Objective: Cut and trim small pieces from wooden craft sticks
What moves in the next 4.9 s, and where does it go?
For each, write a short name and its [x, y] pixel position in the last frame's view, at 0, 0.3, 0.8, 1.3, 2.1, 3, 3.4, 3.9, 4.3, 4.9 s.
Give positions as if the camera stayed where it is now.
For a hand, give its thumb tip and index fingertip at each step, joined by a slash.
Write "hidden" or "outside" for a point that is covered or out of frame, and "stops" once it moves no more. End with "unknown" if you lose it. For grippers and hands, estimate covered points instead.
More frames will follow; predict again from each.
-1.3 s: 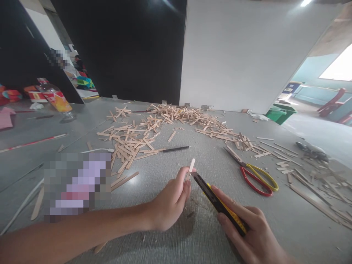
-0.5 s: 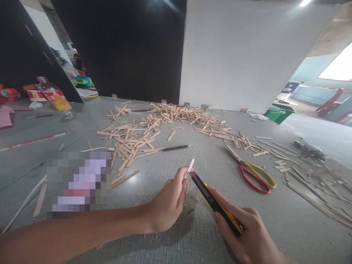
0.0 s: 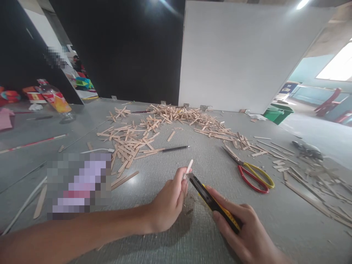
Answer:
yellow and black utility knife: [215, 205] [215, 205] [215, 205] [215, 206] [214, 199] [223, 197] [224, 185] [223, 187] stops
short wooden craft stick: [188, 169] [188, 169] [188, 169] [187, 168] [186, 164] [211, 208] [210, 203] [211, 205] stops
left hand: [190, 181]/[194, 176] [189, 181]/[193, 176] [189, 181]/[193, 176] [190, 178]/[193, 175] [190, 172]/[194, 170] [208, 207]/[205, 224] [204, 211]/[213, 208] [202, 215]/[206, 215] [201, 215]/[209, 214] [203, 216]/[200, 218]
right hand: [216, 211]/[204, 190] [218, 209]/[207, 187] [217, 209]/[208, 188] [213, 211]/[204, 187] [216, 206]/[204, 183] [218, 198]/[216, 194] [216, 189]/[218, 193] [214, 191]/[216, 197] stops

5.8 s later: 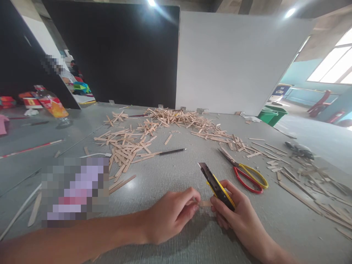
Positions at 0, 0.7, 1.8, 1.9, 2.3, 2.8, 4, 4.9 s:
yellow and black utility knife: [218, 189] [217, 197] [220, 188] [218, 191] [213, 194] [213, 193] [218, 186] [222, 194]
short wooden craft stick: [205, 204] [202, 205] [189, 172] [184, 169] [181, 165] [183, 165] [189, 174] [207, 206]
left hand: [196, 207]/[199, 210] [195, 205]/[200, 210] [186, 180]/[188, 183] [184, 178]/[186, 180] [183, 175]/[184, 173] [182, 176]/[185, 169] [185, 181]/[190, 184] [194, 208]/[205, 212]
right hand: [210, 194]/[214, 196] [209, 204]/[212, 202] [213, 192]/[213, 182] [211, 194]/[210, 182] [214, 200]/[205, 182] [212, 198]/[204, 183] [218, 195]/[214, 184] [212, 194]/[210, 196]

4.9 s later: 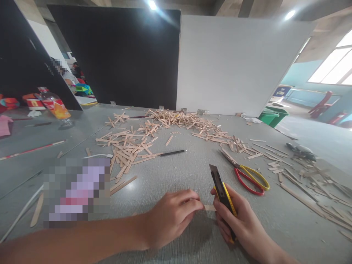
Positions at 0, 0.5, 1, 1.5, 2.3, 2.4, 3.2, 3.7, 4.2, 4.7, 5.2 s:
yellow and black utility knife: [223, 195] [224, 195] [223, 201] [216, 201] [214, 201] [215, 201] [222, 202] [220, 198] [220, 194] stops
short wooden craft stick: [208, 208] [207, 208] [197, 181] [188, 172] [194, 174] [194, 175] [193, 179] [203, 207] [203, 202] stops
left hand: [195, 209]/[206, 214] [198, 211]/[202, 215] [192, 187]/[192, 198] [185, 179]/[188, 177] [186, 180]/[192, 180] [185, 180]/[192, 180] [186, 180]/[191, 186] [196, 203]/[203, 212] [195, 198]/[203, 202] [195, 201]/[202, 203] [195, 202]/[200, 204]
right hand: [213, 196]/[212, 197] [213, 196]/[212, 198] [221, 195]/[214, 190] [214, 207]/[208, 193] [214, 203]/[205, 190] [214, 203]/[205, 190] [217, 204]/[212, 192] [210, 203]/[213, 206] [211, 199]/[211, 201] [211, 199]/[210, 201] [210, 202]/[208, 202]

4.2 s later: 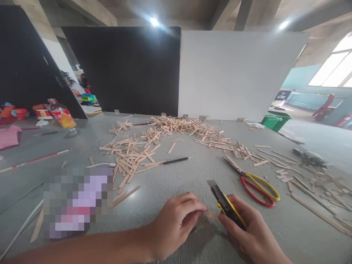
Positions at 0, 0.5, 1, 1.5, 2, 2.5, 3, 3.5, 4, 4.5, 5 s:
yellow and black utility knife: [227, 206] [227, 206] [226, 208] [224, 212] [224, 214] stops
short wooden craft stick: [210, 215] [211, 216] [210, 216] [209, 217] [209, 220] [208, 219] [209, 220] [209, 223] stops
left hand: [201, 212]/[210, 215] [202, 215]/[210, 217] [202, 215]/[207, 218] [200, 214]/[206, 219] [199, 216]/[207, 222] [197, 216]/[199, 205] [198, 216]/[197, 199] [199, 220]/[203, 211] [196, 219]/[203, 220] [196, 221]/[206, 227] [194, 225]/[204, 234]
right hand: [218, 212]/[218, 214] [218, 212]/[218, 214] [217, 215]/[215, 215] [217, 219]/[215, 220] [217, 222]/[215, 224] [217, 222]/[216, 225] [216, 224]/[216, 227] [215, 222]/[214, 225] [214, 223]/[214, 226] [214, 223]/[214, 225] [217, 224]/[216, 226]

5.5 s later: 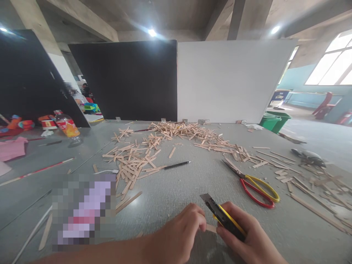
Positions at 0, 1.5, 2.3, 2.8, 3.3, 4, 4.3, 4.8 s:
yellow and black utility knife: [224, 217] [228, 210] [224, 218] [228, 219] [227, 220] [227, 222] [226, 222] [224, 221]
short wooden craft stick: [210, 228] [209, 215] [204, 215] [201, 183] [200, 184] [197, 185] stops
left hand: [195, 233]/[202, 239] [200, 214]/[207, 214] [218, 226]/[215, 229] [202, 195]/[204, 200] [204, 198]/[200, 223] [197, 196]/[200, 208] [196, 197]/[197, 211] [194, 202]/[197, 206]
right hand: [217, 226]/[216, 226] [219, 214]/[222, 218] [215, 226]/[217, 227] [223, 227]/[217, 213] [225, 230]/[218, 210] [222, 225]/[212, 202] stops

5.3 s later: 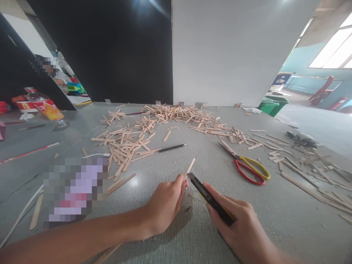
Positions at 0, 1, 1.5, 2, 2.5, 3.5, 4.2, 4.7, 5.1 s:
yellow and black utility knife: [212, 200] [213, 201] [226, 187] [220, 188] [220, 185] [220, 186] [220, 193] [220, 197] [221, 190]
short wooden craft stick: [190, 168] [188, 166] [200, 173] [205, 202] [207, 197] [204, 197] [203, 196] [202, 197] [201, 192]
left hand: [183, 186]/[187, 191] [192, 175]/[193, 190] [198, 185]/[199, 201] [206, 210]/[209, 204] [200, 206]/[208, 203] [199, 200]/[197, 200] [196, 194]/[195, 199] [187, 200]/[193, 208] [191, 189]/[192, 195]
right hand: [212, 202]/[201, 186] [213, 204]/[202, 184] [216, 195]/[212, 188] [211, 194]/[212, 198] [211, 191]/[212, 198] [211, 191]/[212, 202] [209, 198]/[208, 205] [210, 200]/[205, 203] [212, 192]/[207, 199]

